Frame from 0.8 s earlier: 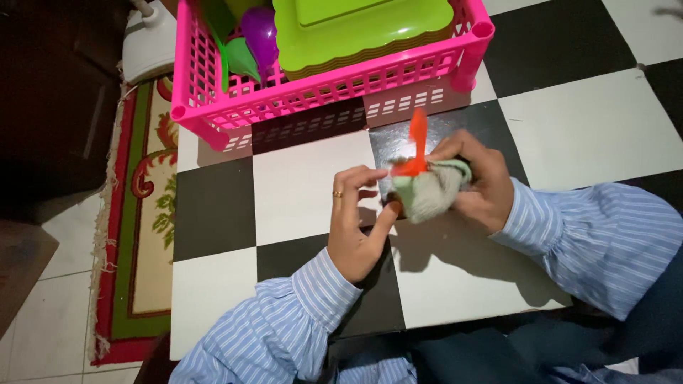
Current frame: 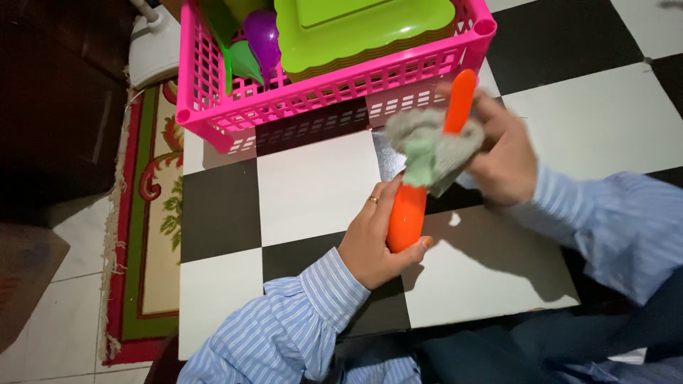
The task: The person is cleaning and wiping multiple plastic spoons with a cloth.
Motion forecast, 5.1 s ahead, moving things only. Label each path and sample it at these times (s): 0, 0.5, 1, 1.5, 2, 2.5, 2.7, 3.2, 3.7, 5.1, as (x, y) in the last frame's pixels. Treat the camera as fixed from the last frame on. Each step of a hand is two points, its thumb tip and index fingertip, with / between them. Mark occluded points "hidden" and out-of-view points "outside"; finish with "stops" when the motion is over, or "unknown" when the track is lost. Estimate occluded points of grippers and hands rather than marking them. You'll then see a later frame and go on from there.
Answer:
gray-green wiping cloth: (435, 148) (423, 174) (430, 184) (450, 182) (457, 148) (463, 129) (429, 188) (470, 116) (474, 120) (434, 219)
left hand: (429, 245)/(397, 173) (419, 244)/(390, 174) (421, 247)/(374, 157) (412, 247)/(393, 176) (413, 251)/(389, 166) (412, 247)/(385, 164) (408, 246)/(385, 166) (410, 249)/(390, 168) (412, 248)/(385, 167) (432, 237)/(395, 166)
right hand: (444, 151)/(445, 91) (429, 179)/(419, 123) (434, 188)/(416, 125) (450, 183)/(421, 120) (452, 150)/(444, 94) (464, 134)/(452, 78) (428, 189)/(416, 137) (469, 115)/(463, 62) (470, 117)/(466, 61) (435, 222)/(413, 185)

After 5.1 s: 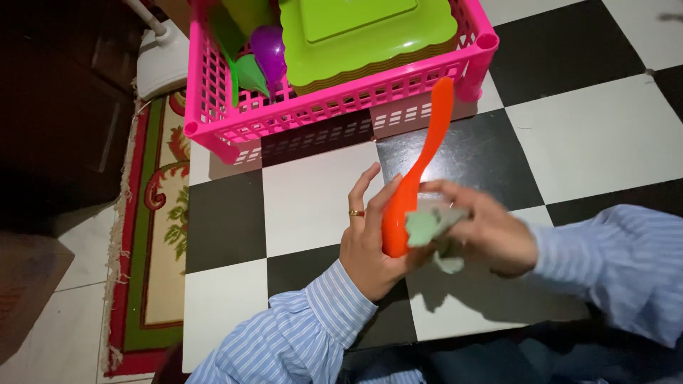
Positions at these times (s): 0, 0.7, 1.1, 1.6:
orange plastic serving spoon: (416, 173) (383, 156) (391, 161) (376, 166)
gray-green wiping cloth: (438, 230) (400, 209) (398, 252) (415, 241)
left hand: (435, 249)/(397, 179) (382, 212)/(386, 174) (368, 209)/(391, 181) (406, 238)/(386, 177)
right hand: (438, 234)/(415, 196) (413, 248)/(392, 209) (408, 264)/(390, 263) (418, 318)/(402, 249)

